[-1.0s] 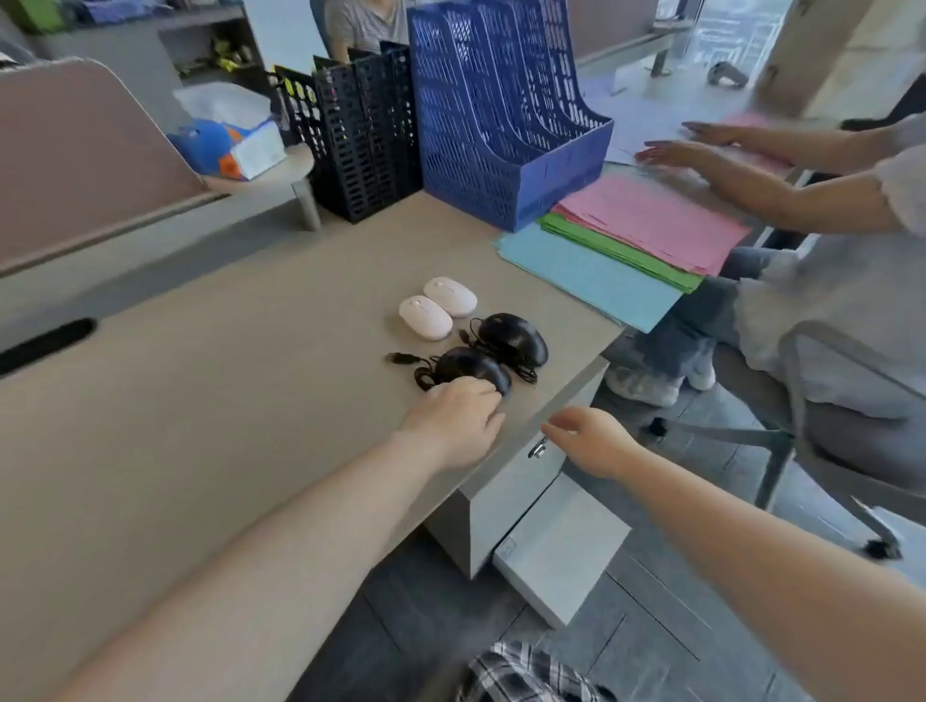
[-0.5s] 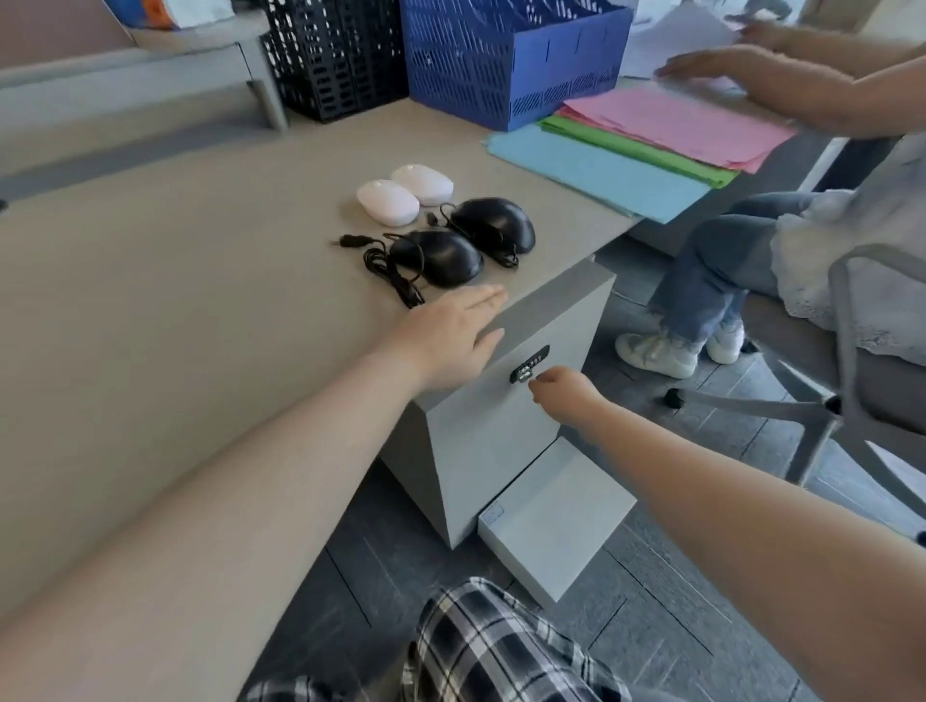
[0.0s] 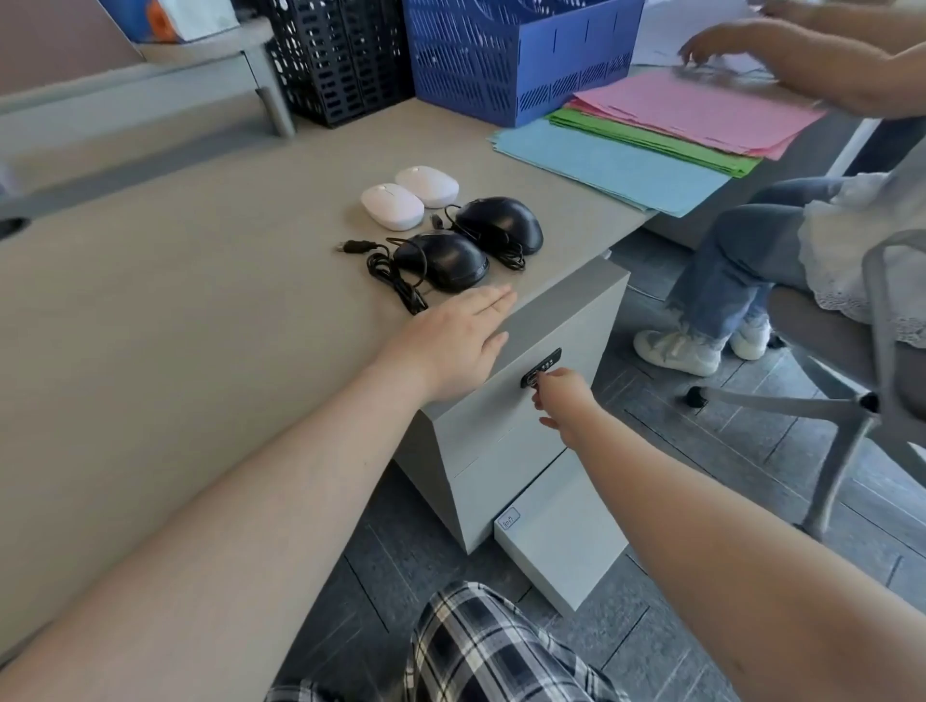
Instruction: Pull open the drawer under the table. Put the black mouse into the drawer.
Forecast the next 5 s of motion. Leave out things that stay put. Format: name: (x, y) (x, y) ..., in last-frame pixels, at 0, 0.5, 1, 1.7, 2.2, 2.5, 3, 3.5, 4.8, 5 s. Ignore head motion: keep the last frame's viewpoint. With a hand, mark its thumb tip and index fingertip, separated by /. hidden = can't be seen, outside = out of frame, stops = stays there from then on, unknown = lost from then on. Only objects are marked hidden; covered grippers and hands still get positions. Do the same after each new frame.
light wooden drawer: (530, 376) (556, 427) (587, 442) (638, 497) (635, 483) stops
black wired mouse: (441, 261) (441, 261) (441, 261) (441, 261) (441, 261) (441, 261) (464, 261) (527, 280) (563, 426) (558, 426)
black wired mouse: (501, 226) (501, 226) (501, 226) (501, 226) (501, 226) (501, 226) (493, 229) (599, 265) (605, 398) (594, 398)
left hand: (500, 331)/(509, 287) (503, 334)/(511, 283) (508, 364)/(497, 297) (500, 376)/(489, 312) (464, 312)/(455, 264) (459, 281)/(430, 222) (482, 281)/(470, 224) (512, 307)/(546, 249) (600, 460)/(583, 405) (600, 455)/(577, 409)
right hand: (542, 381)/(534, 385) (559, 375)/(553, 365) (606, 425)/(617, 449) (731, 513)/(786, 550) (578, 377)/(608, 403) (531, 304)/(547, 320) (492, 256)/(491, 190) (595, 290)/(605, 235) (601, 422)/(608, 380) (595, 420)/(597, 380)

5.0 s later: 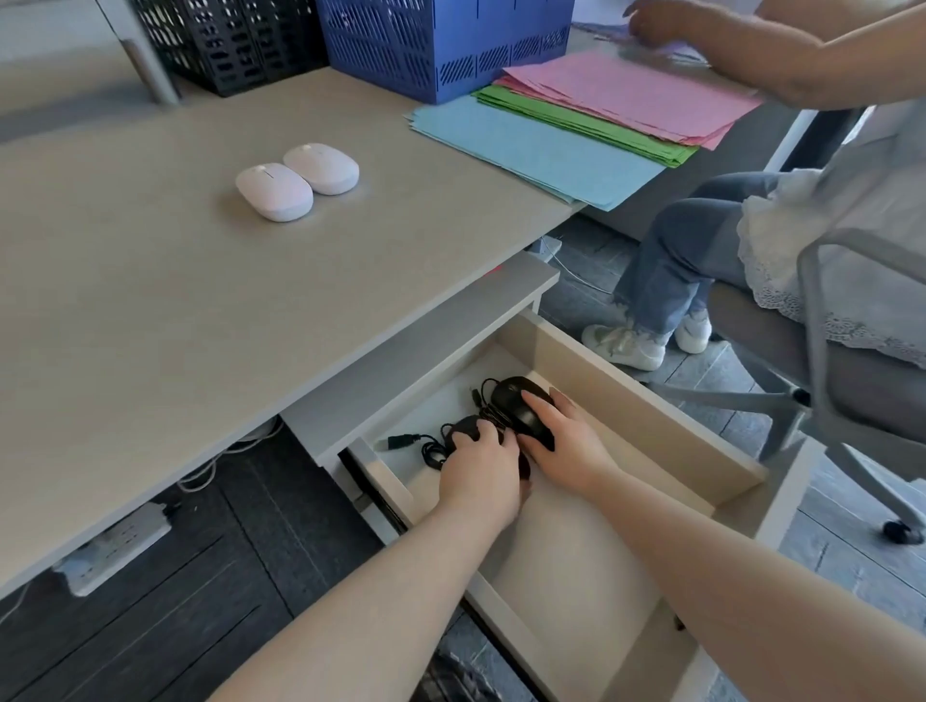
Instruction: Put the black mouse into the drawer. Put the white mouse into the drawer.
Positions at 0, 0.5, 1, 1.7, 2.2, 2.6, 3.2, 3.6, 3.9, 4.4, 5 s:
black wired mouse: (483, 443) (487, 463) (474, 453) stops
white wireless mouse: (275, 191) (275, 191) (275, 191) (286, 190) (295, 218) (298, 274) (547, 458) hidden hidden hidden (557, 564)
white wireless mouse: (321, 168) (321, 168) (321, 168) (305, 156) (308, 170) (364, 235) (669, 519) (660, 553) (628, 544) (630, 541) outside
left hand: (524, 478)/(502, 424) (500, 453)/(490, 420) (381, 257)/(368, 239) (323, 198)/(254, 143) (342, 228)/(269, 172) (356, 286)/(267, 216) (603, 484)/(535, 420) (621, 558)/(566, 470) (608, 550)/(553, 473) (613, 568)/(552, 464) (576, 456)/(548, 418)
right hand: (521, 436)/(525, 390) (532, 418)/(528, 401) (437, 248)/(443, 244) (307, 165)/(328, 124) (316, 192)/(348, 141) (382, 269)/(420, 203) (604, 459)/(614, 411) (596, 500)/(612, 459) (578, 510)/(583, 471) (590, 505)/(586, 467) (700, 511)/(705, 462)

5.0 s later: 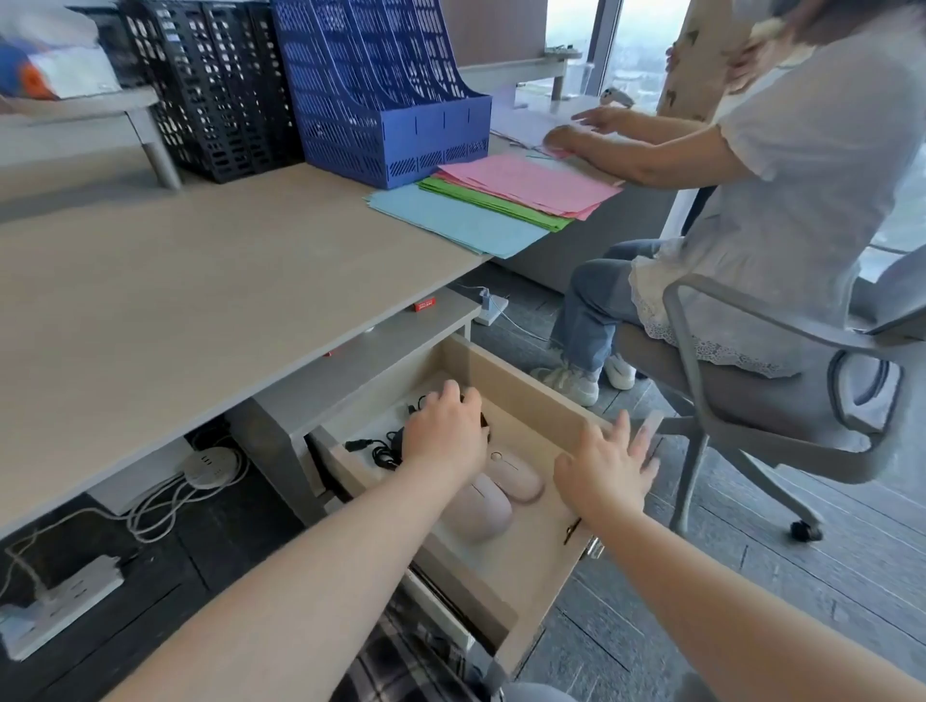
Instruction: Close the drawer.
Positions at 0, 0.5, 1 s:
light wooden drawer: (489, 485) (475, 478) (445, 441)
left hand: (487, 423)/(467, 400) (391, 328)/(369, 292) (363, 288)/(342, 267)
right hand: (577, 460)/(584, 429) (559, 443)/(603, 435) (454, 357)/(481, 365)

